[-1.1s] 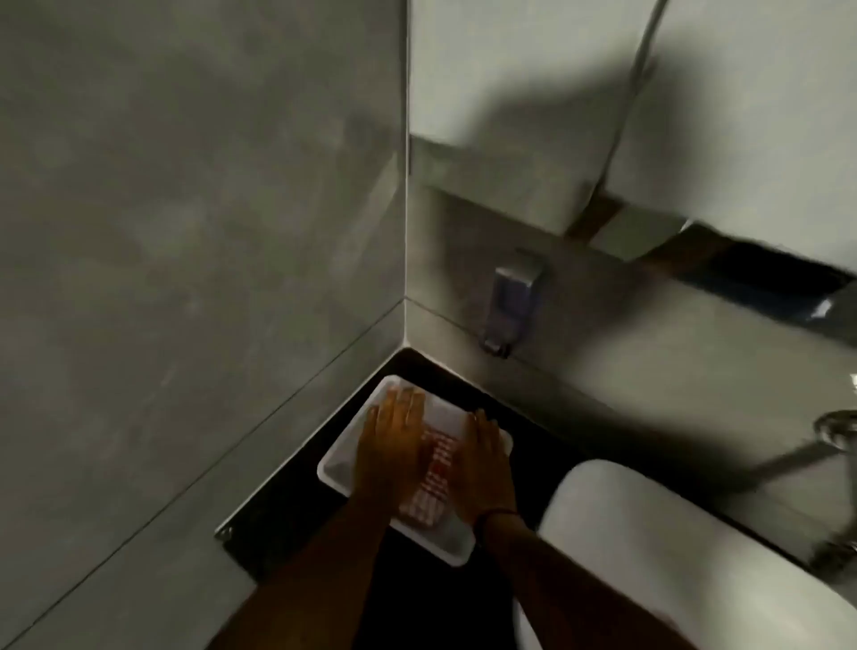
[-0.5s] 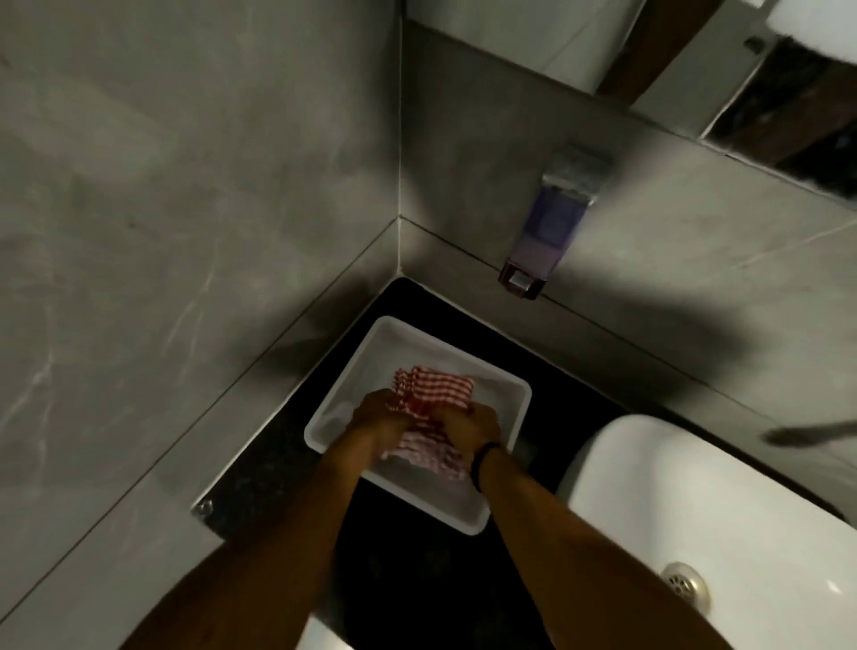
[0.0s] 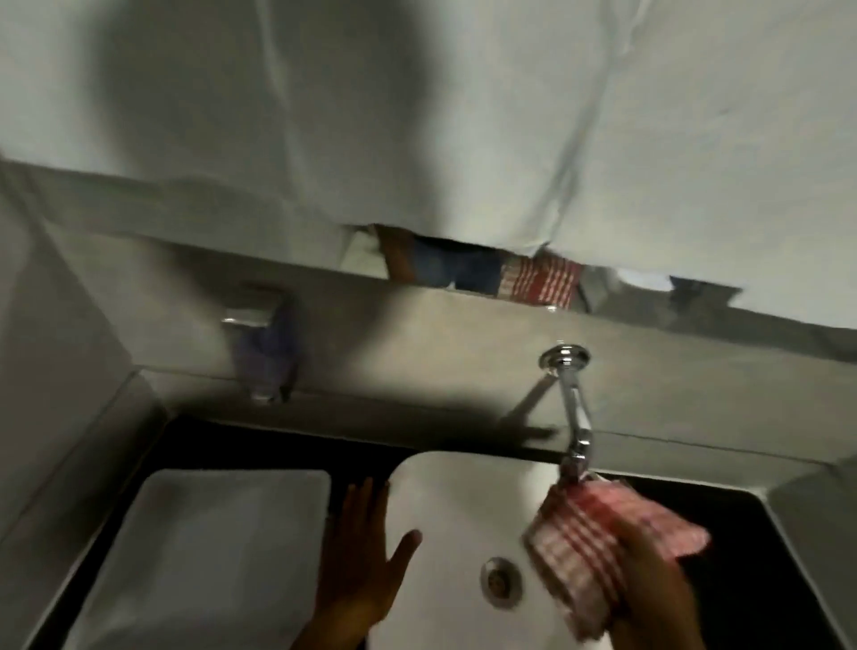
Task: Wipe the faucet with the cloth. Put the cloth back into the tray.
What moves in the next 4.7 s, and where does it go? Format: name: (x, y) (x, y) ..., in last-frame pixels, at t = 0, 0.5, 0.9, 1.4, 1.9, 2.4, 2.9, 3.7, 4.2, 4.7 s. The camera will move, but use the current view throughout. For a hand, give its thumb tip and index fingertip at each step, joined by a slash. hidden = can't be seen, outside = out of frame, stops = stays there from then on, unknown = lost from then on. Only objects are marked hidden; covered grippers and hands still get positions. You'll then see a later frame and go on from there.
red and white checkered cloth: (599, 547) (590, 360) (603, 358) (579, 385) (576, 383) (570, 385) (568, 380) (588, 428) (460, 503) (322, 583)
left hand: (416, 527)/(377, 477) (449, 527)/(414, 499) (449, 520)/(416, 491) (451, 520)/(415, 493) (450, 521)/(421, 465) (449, 525)/(413, 499) (450, 526)/(415, 501) (446, 520)/(412, 472) unknown
right hand: (601, 497)/(593, 503) (541, 397)/(591, 369) (561, 373)/(567, 381) (536, 424)/(539, 367) (552, 414)/(553, 372) (592, 370)/(559, 366) (560, 364)/(551, 374) (585, 422)/(606, 406) unknown

